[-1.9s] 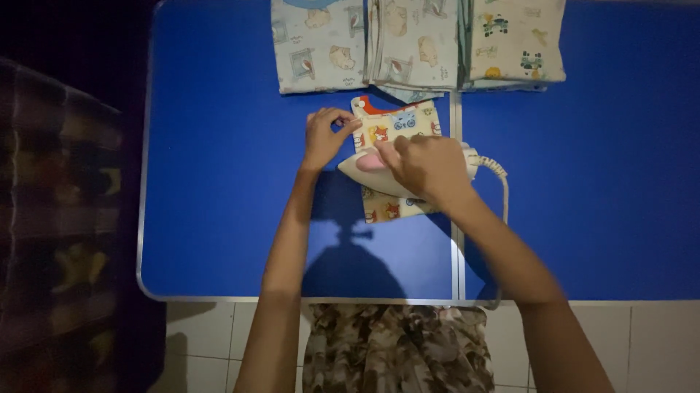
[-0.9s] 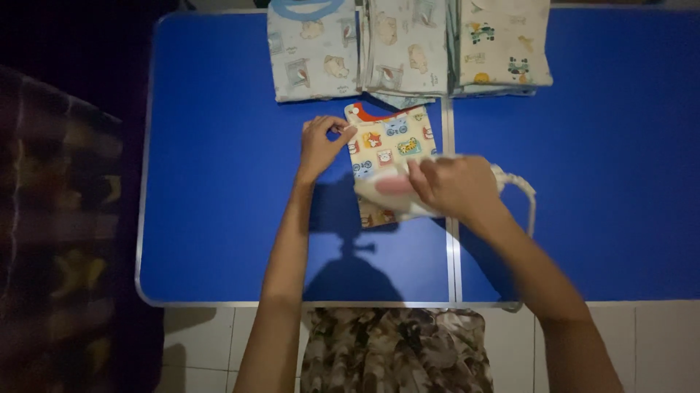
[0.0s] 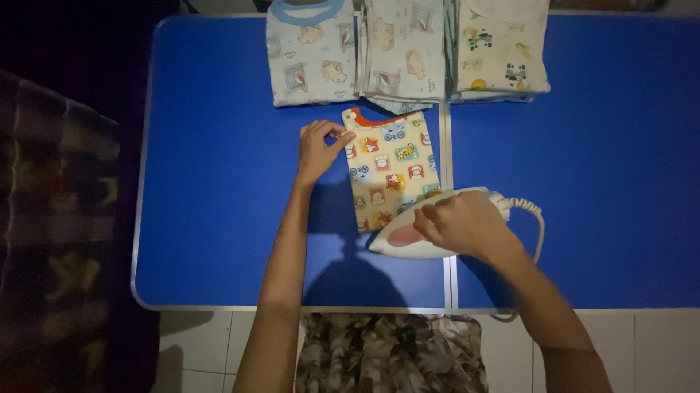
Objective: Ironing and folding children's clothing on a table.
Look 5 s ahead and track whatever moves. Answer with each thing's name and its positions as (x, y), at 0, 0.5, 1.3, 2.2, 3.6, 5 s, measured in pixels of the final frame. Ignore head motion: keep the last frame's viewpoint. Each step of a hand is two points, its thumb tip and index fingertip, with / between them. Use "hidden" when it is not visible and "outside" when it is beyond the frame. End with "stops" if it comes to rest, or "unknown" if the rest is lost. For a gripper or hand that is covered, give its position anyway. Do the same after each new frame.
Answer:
white and pink iron: (437, 227) (414, 179) (425, 214) (423, 229) (421, 220) (400, 192)
right hand: (418, 215)/(433, 220) (397, 154)/(415, 167) (406, 196)/(422, 206) (402, 223)/(417, 228) (399, 203)/(418, 212) (366, 173)/(390, 185)

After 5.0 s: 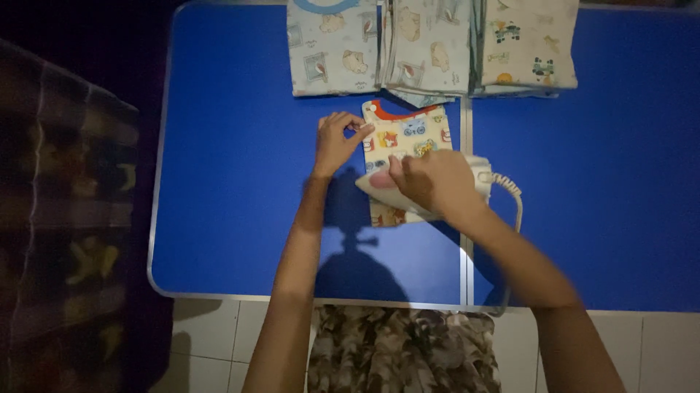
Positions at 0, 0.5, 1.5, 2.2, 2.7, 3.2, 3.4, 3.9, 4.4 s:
white and pink iron: (424, 183) (428, 227) (424, 226) (423, 182) (436, 236) (457, 189) (444, 189) (431, 159) (445, 204)
left hand: (372, 129)/(361, 130) (372, 130)/(361, 130) (373, 131)/(361, 130) (372, 128)/(360, 127) (370, 131)/(360, 131) (396, 193)/(381, 167) (402, 213)/(384, 178) (394, 195)/(381, 170) (396, 194)/(381, 170)
right hand: (391, 163)/(414, 177) (397, 225)/(415, 222) (398, 229)/(391, 214) (391, 171)/(418, 180) (411, 222)/(432, 228) (456, 176)/(468, 148) (439, 168)/(442, 143) (415, 123)/(425, 109) (432, 184)/(436, 157)

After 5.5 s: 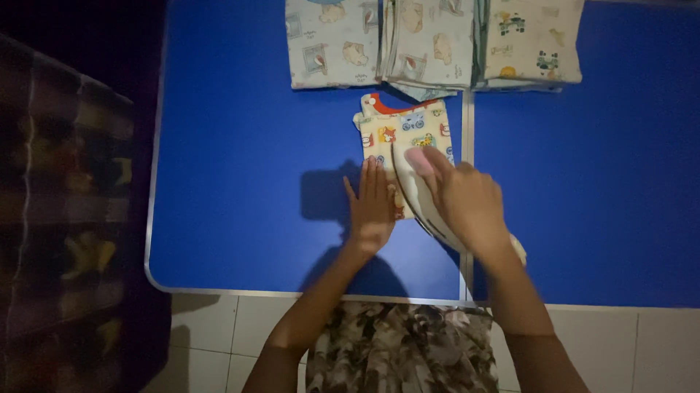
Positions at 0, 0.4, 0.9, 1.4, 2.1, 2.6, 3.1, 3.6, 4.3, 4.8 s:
white and pink iron: (436, 196) (422, 149) (435, 200) (416, 144) (431, 185) (416, 144) (427, 192) (415, 144) (424, 188) (415, 146)
right hand: (422, 174)/(428, 149) (406, 113)/(416, 96) (419, 178)/(423, 151) (395, 106)/(405, 87) (418, 161)/(422, 139) (394, 104)/(406, 87) (410, 171)/(417, 145) (396, 101)/(407, 88) (409, 162)/(415, 138) (394, 102)/(406, 90)

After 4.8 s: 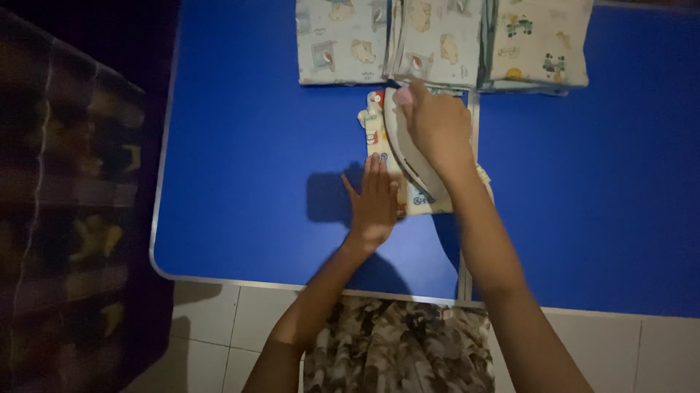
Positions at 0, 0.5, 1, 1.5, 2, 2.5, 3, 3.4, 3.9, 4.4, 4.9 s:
white and pink iron: (421, 142) (434, 191) (420, 140) (443, 172) (525, 174) (534, 179) (542, 183) stops
cream patterned shirt with red collar: (384, 148) (384, 148) (384, 148) (384, 148) (384, 148) (384, 148) (384, 148) (384, 148) (430, 151) (424, 150) (419, 152)
left hand: (397, 190)/(384, 161) (398, 189)/(383, 161) (393, 184)/(382, 160) (393, 185)/(382, 159) (393, 186)/(381, 161) (391, 186)/(379, 159) (391, 185)/(379, 163) (369, 182)/(373, 166) (364, 175)/(368, 169) (382, 183)/(361, 164) (384, 174)/(373, 155)
right hand: (402, 97)/(414, 85) (419, 167)/(427, 141) (397, 94)/(410, 81) (427, 141)/(434, 120) (513, 142)/(523, 125) (526, 148)/(539, 129) (408, 205)/(414, 164) (389, 232)/(381, 178) (398, 198)/(382, 179) (390, 174)/(393, 145) (395, 171)/(402, 141)

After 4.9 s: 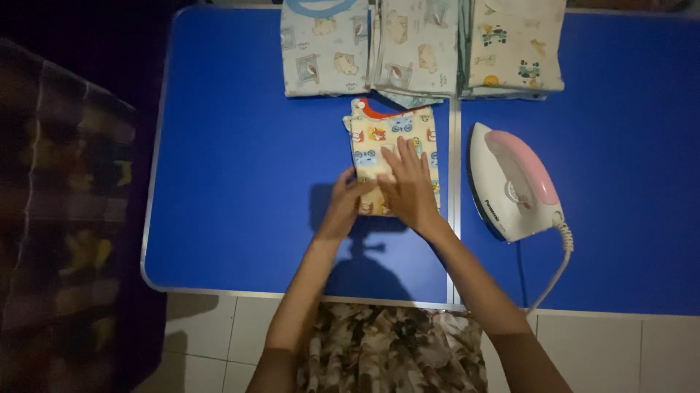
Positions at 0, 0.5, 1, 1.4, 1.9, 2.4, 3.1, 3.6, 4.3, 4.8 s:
cream patterned shirt with red collar: (395, 159) (415, 178) (413, 178) (390, 182) (388, 184) (383, 178) (383, 178) (383, 178) (383, 178) hidden
pale shirt with blue collar: (325, 47) (325, 47) (325, 47) (325, 47) (325, 47) (323, 47) (327, 51) (364, 148) (392, 201) (385, 169)
left hand: (370, 182)/(359, 164) (464, 199)/(459, 138) (373, 164)/(356, 147) (361, 153)/(331, 120) (367, 171)/(358, 139) (292, 78)/(293, 95) (267, 41)/(288, 16) (308, 169)/(335, 148) (371, 222)/(351, 169) (359, 179)/(339, 130)
right hand: (380, 179)/(386, 150) (457, 155)/(441, 145) (448, 151)/(421, 141) (433, 151)/(428, 140) (366, 194)/(375, 157) (357, 189)/(371, 148) (373, 178)/(377, 161) (432, 128)/(377, 123) (435, 172)/(421, 171) (421, 136)/(410, 134)

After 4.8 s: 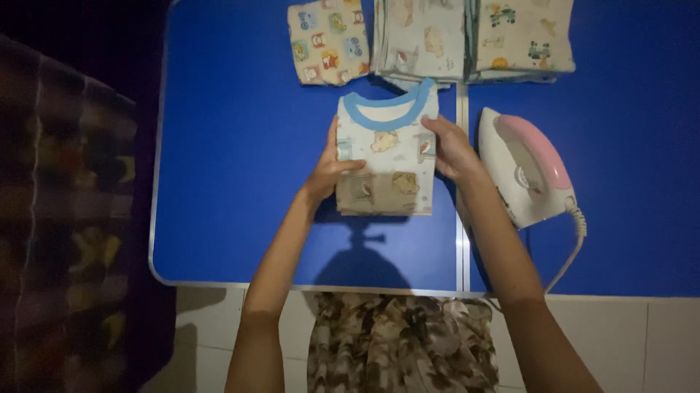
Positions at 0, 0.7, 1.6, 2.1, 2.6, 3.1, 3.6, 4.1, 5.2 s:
white and pink iron: (523, 169) (523, 169) (523, 169) (523, 169) (514, 168) (474, 173) (429, 156) (395, 188) (367, 159)
left hand: (361, 164)/(340, 114) (370, 165)/(332, 121) (356, 202)/(325, 164) (345, 164)/(335, 143) (361, 174)/(343, 156) (370, 200)/(349, 169) (372, 205)/(347, 169) (371, 206)/(346, 172) (367, 213)/(343, 179)
right hand: (423, 119)/(412, 117) (406, 197)/(443, 144) (343, 178)/(340, 143) (389, 222)/(391, 176) (505, 136)/(532, 130) (473, 151)/(481, 120) (418, 131)/(424, 103) (370, 178)/(361, 154) (331, 141)/(332, 121)

